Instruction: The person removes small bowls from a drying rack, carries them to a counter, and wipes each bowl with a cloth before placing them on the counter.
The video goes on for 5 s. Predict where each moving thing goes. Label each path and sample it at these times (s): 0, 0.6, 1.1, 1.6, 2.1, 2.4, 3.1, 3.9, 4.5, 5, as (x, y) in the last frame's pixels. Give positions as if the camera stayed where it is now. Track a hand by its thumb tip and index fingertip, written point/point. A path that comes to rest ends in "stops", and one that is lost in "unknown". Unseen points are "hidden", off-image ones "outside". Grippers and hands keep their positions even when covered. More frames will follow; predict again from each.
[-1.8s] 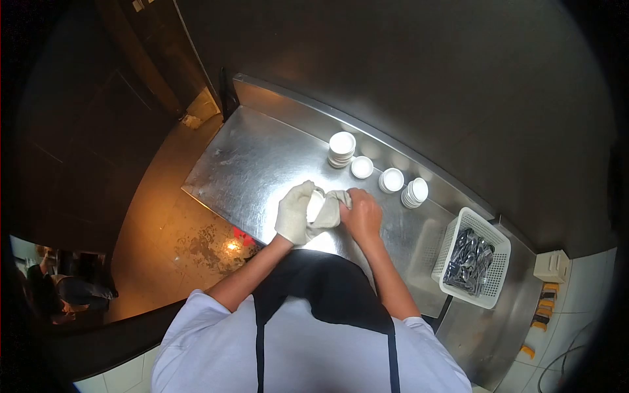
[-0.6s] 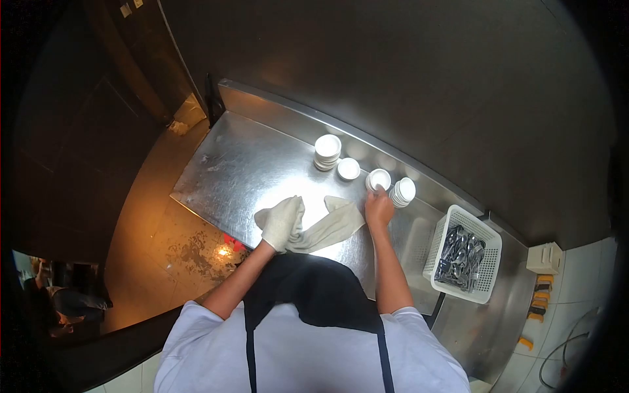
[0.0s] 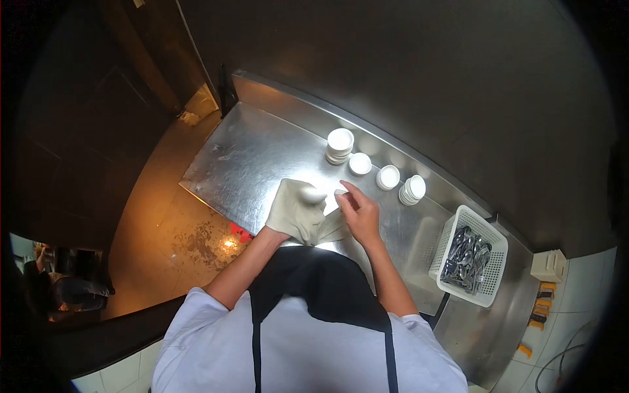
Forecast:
off-white cloth: (303, 213) (283, 204) (282, 207) (292, 211) (318, 208) (318, 209) (313, 208) (287, 207) (292, 207) (292, 214)
small white bowl: (313, 195) hidden hidden (300, 196) (362, 173) (360, 162) stops
small white bowl: (389, 177) (389, 177) (389, 177) (389, 177) (389, 177) (389, 173) (380, 173) (275, 195) (289, 196) (300, 197)
left hand: (296, 182)/(313, 189) (289, 182)/(298, 182) (299, 192)/(301, 187) (302, 195)/(303, 187) (309, 203)/(309, 198) (308, 203)/(309, 200) (303, 184)/(320, 190) (271, 179)/(281, 181) (294, 180)/(306, 181) (286, 179)/(294, 181)
right hand: (342, 196)/(346, 185) (314, 218)/(308, 203) (294, 208)/(297, 204) (323, 203)/(328, 191) (365, 181)/(366, 179) (379, 178)/(388, 172) (377, 182)/(377, 181) (310, 212)/(313, 199) (297, 201)/(301, 195) (313, 201)/(321, 195)

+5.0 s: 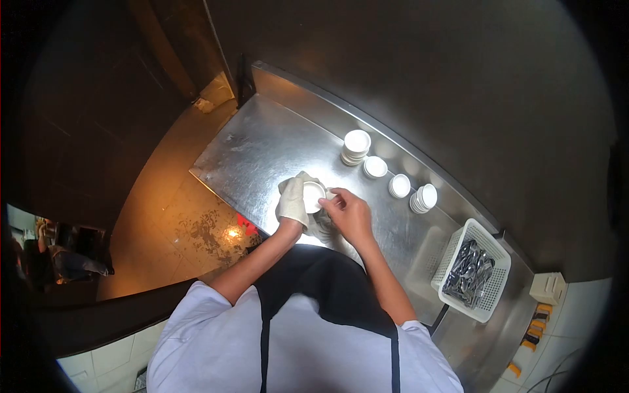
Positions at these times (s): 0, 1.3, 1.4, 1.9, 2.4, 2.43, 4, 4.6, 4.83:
off-white cloth: (303, 212) (323, 209) (323, 210) (299, 204) (301, 203) (302, 204) (291, 207) (312, 208) (302, 209)
small white bowl: (313, 196) (378, 165) (378, 165) (378, 165) (378, 165) (378, 165) hidden hidden hidden
small white bowl: (400, 185) (390, 179) (350, 189) (278, 190) hidden hidden (377, 165) stops
small white bowl: hidden (402, 187) (402, 187) (402, 187) (402, 187) (402, 187) (401, 186) (338, 190) (281, 193)
left hand: (300, 177)/(307, 179) (313, 181)/(326, 186) (313, 180)/(329, 184) (271, 173)/(284, 174) (309, 178)/(323, 180) (310, 179)/(323, 181) (310, 211)/(310, 190) (331, 197)/(327, 193) (273, 175)/(286, 179)
right hand: (326, 202)/(334, 196) (384, 188)/(385, 185) (361, 193)/(362, 186) (327, 225)/(326, 211) (311, 210)/(313, 200) (310, 212)/(313, 203) (395, 194)/(399, 194) (351, 197)/(355, 188) (336, 210)/(342, 193)

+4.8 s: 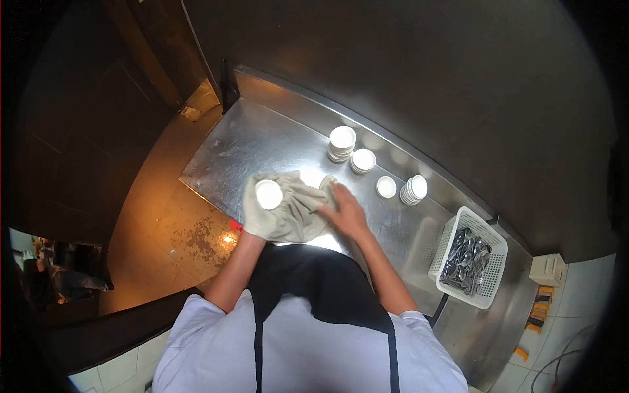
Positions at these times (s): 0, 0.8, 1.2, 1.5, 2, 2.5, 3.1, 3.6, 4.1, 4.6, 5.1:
off-white cloth: (292, 208) (291, 206) (287, 211) (284, 212) (305, 213) (305, 214) (293, 212) (291, 209) (293, 214) (294, 210) (321, 213)
small white bowl: (268, 194) (284, 196) (292, 197) (298, 197) (365, 160) (364, 157) (364, 157) (364, 157) (364, 157) (364, 157) hidden
small white bowl: (386, 187) (386, 187) (386, 187) (386, 187) (386, 188) (387, 189) (268, 199) (296, 187) (305, 194) (312, 200) (366, 158)
left hand: (260, 176)/(273, 179) (292, 183)/(304, 177) (292, 183)/(298, 184) (283, 181)/(295, 179) (282, 184)/(300, 185) (287, 184)/(304, 186) (273, 184)/(285, 184) (291, 178)/(306, 180) (303, 184)/(311, 187) (309, 193)/(314, 195) (318, 205)/(314, 194)
right hand: (325, 207)/(331, 190) (298, 209)/(300, 200) (303, 210)/(309, 201) (310, 203)/(317, 194) (372, 172)/(373, 169) (381, 198)/(384, 197) (323, 223)/(325, 205) (306, 217)/(302, 195) (302, 209)/(306, 199) (327, 200)/(330, 197) (373, 170)/(375, 167)

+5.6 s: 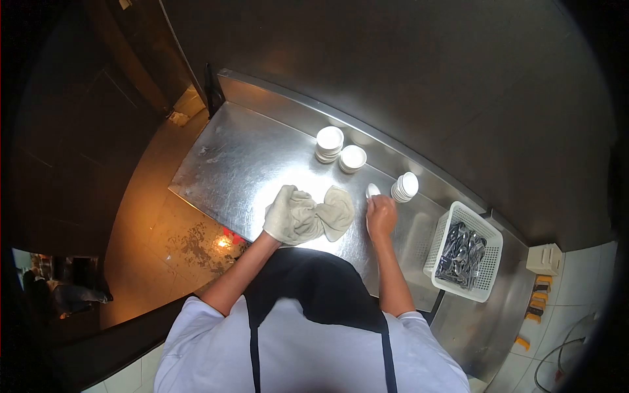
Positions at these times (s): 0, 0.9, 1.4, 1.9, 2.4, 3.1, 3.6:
off-white cloth: (311, 216) (280, 215) (274, 216) (279, 215) (304, 216) (306, 217) (293, 211)
small white bowl: (372, 193) (274, 202) (283, 202) (290, 203) (353, 155) stops
stack of small white bowls: (404, 189) (404, 189) (404, 189) (404, 189) (404, 189) (386, 188) (378, 188)
small white bowl: (409, 184) (409, 184) (409, 184) (409, 184) (409, 184) (390, 183) (314, 194)
left hand: (292, 188)/(305, 196) (271, 182)/(285, 183) (281, 184)/(292, 187) (274, 184)/(289, 185) (277, 185)/(296, 190) (282, 188)/(292, 192) (285, 187)/(297, 188)
right hand: (368, 201)/(370, 200) (303, 225)/(295, 205) (284, 214)/(286, 202) (299, 212)/(303, 203) (364, 169)/(363, 166) (381, 187)/(398, 179) (321, 203)/(327, 188)

